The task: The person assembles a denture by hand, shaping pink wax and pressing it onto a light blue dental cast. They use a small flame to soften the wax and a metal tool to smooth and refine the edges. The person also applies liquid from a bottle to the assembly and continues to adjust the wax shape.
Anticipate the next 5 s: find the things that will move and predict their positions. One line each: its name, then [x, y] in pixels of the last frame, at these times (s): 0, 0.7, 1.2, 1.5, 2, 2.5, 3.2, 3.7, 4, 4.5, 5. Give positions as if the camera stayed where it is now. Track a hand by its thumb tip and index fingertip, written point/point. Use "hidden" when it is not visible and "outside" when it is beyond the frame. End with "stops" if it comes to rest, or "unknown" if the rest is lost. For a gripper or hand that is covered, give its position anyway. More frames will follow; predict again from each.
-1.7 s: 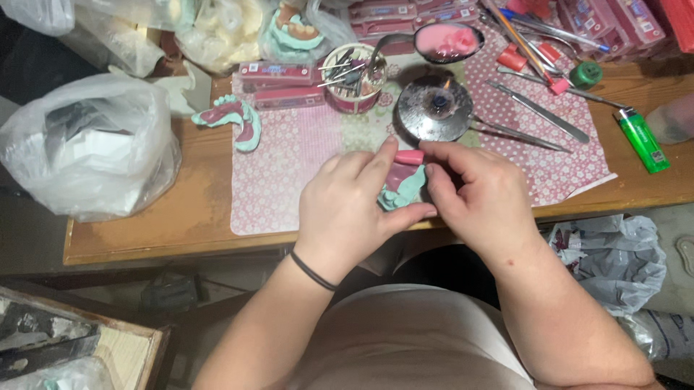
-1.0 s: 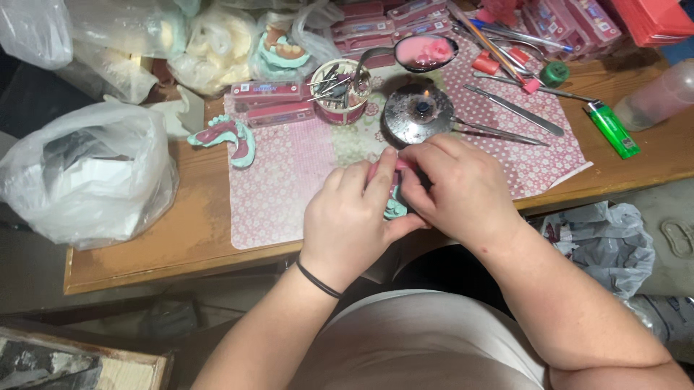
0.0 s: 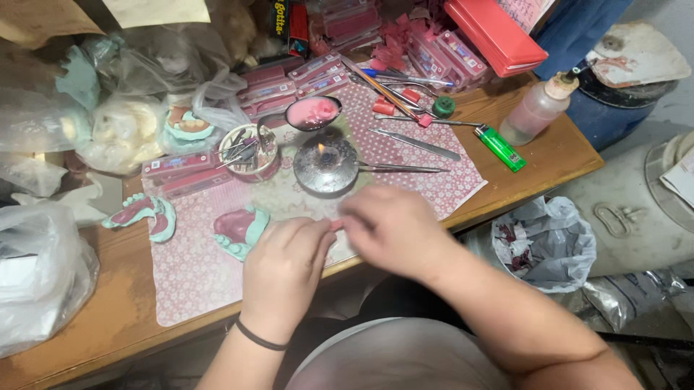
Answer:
pink wax strip: [335, 224] [336, 212] [336, 208] [335, 209] [335, 208] [332, 217] [318, 213] [327, 210] [321, 216] [326, 216] [335, 219]
flat metal scalpel: [419, 144] [421, 140] [363, 216] [353, 216] [352, 215] [353, 213] [433, 149] stops
small pink wax offcut: hidden hidden hidden hidden hidden [343, 202] [368, 164] [385, 138] [396, 121] stops
left hand: [330, 235]/[328, 226] [335, 218]/[323, 221] [333, 213]/[321, 232] [334, 213]/[321, 232] [334, 212]/[323, 229] [331, 217]/[325, 221] [326, 213]/[327, 204] [321, 214]/[331, 207] [326, 221]/[317, 196] [333, 222]/[321, 198] [344, 232]/[323, 215]
right hand: [349, 221]/[344, 214] [447, 154]/[438, 145] [390, 241]/[375, 218] [381, 244]/[363, 219] [380, 242]/[361, 217] [381, 229]/[368, 220] [342, 221]/[354, 208] [385, 139]/[391, 135] [336, 217]/[327, 211] [340, 220]/[333, 198] [338, 220]/[330, 201]

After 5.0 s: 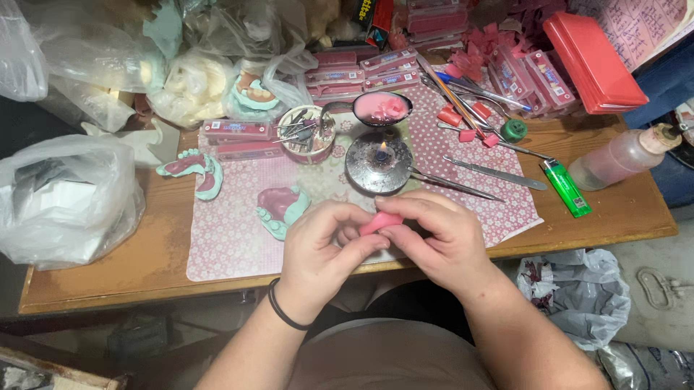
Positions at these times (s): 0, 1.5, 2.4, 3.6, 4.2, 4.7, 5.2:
light blue dental cast with full pink palate plate: [281, 209] [281, 209] [281, 209] [281, 209] [281, 209] [283, 212] [355, 240]
pink wax strip: [381, 222] [383, 220] [379, 222] [388, 222] [380, 227] [390, 144] [389, 148]
left hand: [385, 238]/[369, 215] [385, 229]/[383, 199] [380, 224]/[384, 206] [381, 241]/[373, 209] [366, 227]/[369, 212] [301, 234]/[255, 185] [365, 277]/[346, 210]
right hand: [383, 225]/[380, 203] [395, 231]/[398, 210] [394, 232]/[400, 216] [393, 235]/[406, 219] [385, 237]/[390, 222] [396, 157]/[404, 141] [397, 160]/[405, 146]

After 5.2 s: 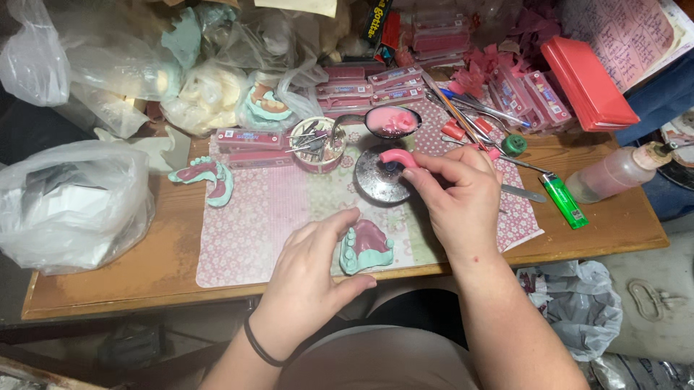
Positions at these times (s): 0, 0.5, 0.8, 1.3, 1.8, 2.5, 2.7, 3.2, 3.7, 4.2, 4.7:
pink wax strip: [399, 157] [382, 212] [371, 220] [378, 226] [371, 224] stops
left hand: [375, 282]/[357, 216] [374, 292]/[346, 216] [376, 276]/[364, 214] [374, 273]/[366, 215] [376, 272]/[360, 207] [375, 269]/[360, 216] [375, 267]/[358, 215] [379, 275]/[358, 214] [365, 228]/[367, 211] [363, 229]/[362, 212] [365, 231]/[360, 198]
right hand: [406, 169]/[414, 156] [392, 224]/[398, 211] [376, 232]/[381, 222] [375, 234]/[380, 228] [382, 230]/[388, 236] [374, 221]/[386, 233] [371, 221]/[389, 237] [370, 221]/[390, 238] [369, 228]/[383, 230] [375, 233]/[383, 235] [371, 242]/[383, 225]

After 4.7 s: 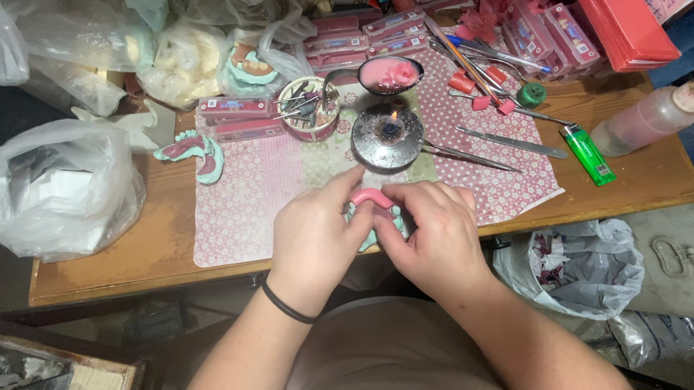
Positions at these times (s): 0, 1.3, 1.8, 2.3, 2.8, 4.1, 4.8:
light blue dental cast with full pink palate plate: [374, 224] [372, 223] [373, 225] [372, 227] [372, 226] [365, 220] [272, 196]
pink wax strip: [371, 196] [370, 195] [372, 197] [373, 197] [372, 200] [372, 200] [281, 183]
left hand: [366, 204]/[359, 169] [365, 203]/[356, 194] [363, 206]/[354, 197] [365, 205]/[356, 198] [370, 213]/[356, 189] [365, 244]/[336, 172] [284, 199]/[266, 175]
right hand: [372, 217]/[384, 197] [373, 208]/[379, 196] [373, 210]/[394, 208] [378, 204]/[395, 211] [375, 210]/[387, 202] [389, 239]/[402, 189] [391, 242]/[406, 187]

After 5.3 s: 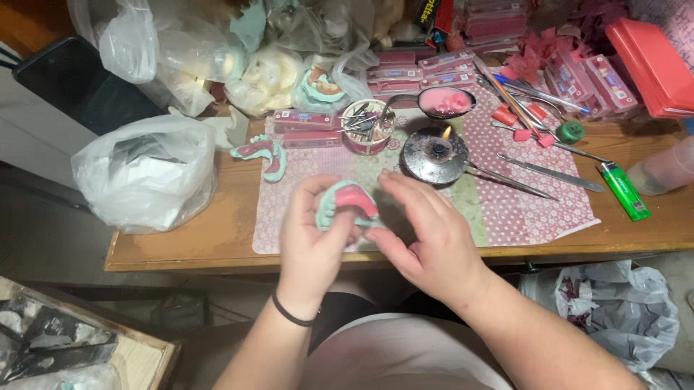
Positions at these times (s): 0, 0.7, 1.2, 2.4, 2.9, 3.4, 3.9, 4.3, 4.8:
light blue dental cast with full pink palate plate: [346, 208] [402, 223] [410, 229] [414, 248] [417, 253] [422, 248] [428, 243] [428, 239] [422, 229]
pink wax strip: [356, 197] [407, 204] [418, 213] [419, 220] [420, 225] [427, 218] [432, 216] [431, 213] [423, 208]
left hand: [352, 213]/[340, 186] [393, 217]/[393, 184] [407, 227]/[404, 202] [392, 217]/[422, 202] [389, 223]/[420, 204] [408, 226]/[417, 197] [422, 221]/[424, 194] [416, 217]/[418, 192] [431, 243]/[415, 182]
right hand: [372, 230]/[382, 183] [409, 206]/[407, 186] [422, 213]/[428, 204] [421, 218]/[425, 204] [418, 225]/[424, 214] [427, 218]/[432, 202] [430, 223]/[437, 211] [432, 222]/[435, 207] [434, 224]/[440, 197]

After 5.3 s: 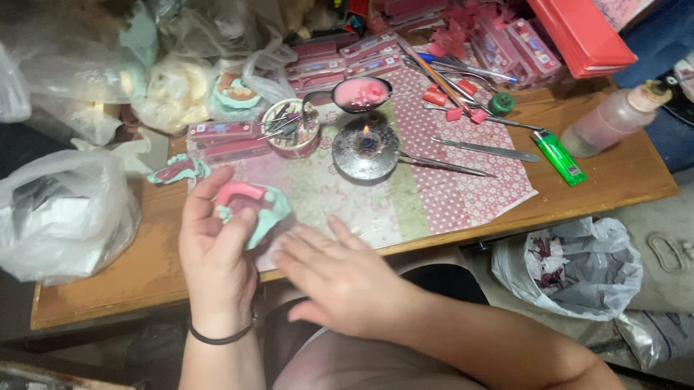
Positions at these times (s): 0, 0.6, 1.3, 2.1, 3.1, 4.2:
light blue dental cast with full pink palate plate: [256, 210] [257, 212] [312, 196] [299, 188] [297, 182] [304, 183]
pink wax strip: [239, 190] [247, 192] [310, 178] [317, 187] [308, 165] [313, 170]
plastic torch bottle with pink liquid: [611, 120] [611, 120] [611, 120] [379, 219] [368, 211] [373, 210]
left hand: [253, 210]/[228, 174] [257, 214]/[231, 175] [318, 193]/[304, 172] [310, 191]/[282, 155] [308, 216]/[292, 140] [276, 203]/[279, 152]
right hand: [291, 316]/[276, 257] [431, 256]/[473, 192] [595, 150]/[667, 97] [363, 257]/[380, 191] [350, 247]/[375, 184] [345, 243]/[382, 182]

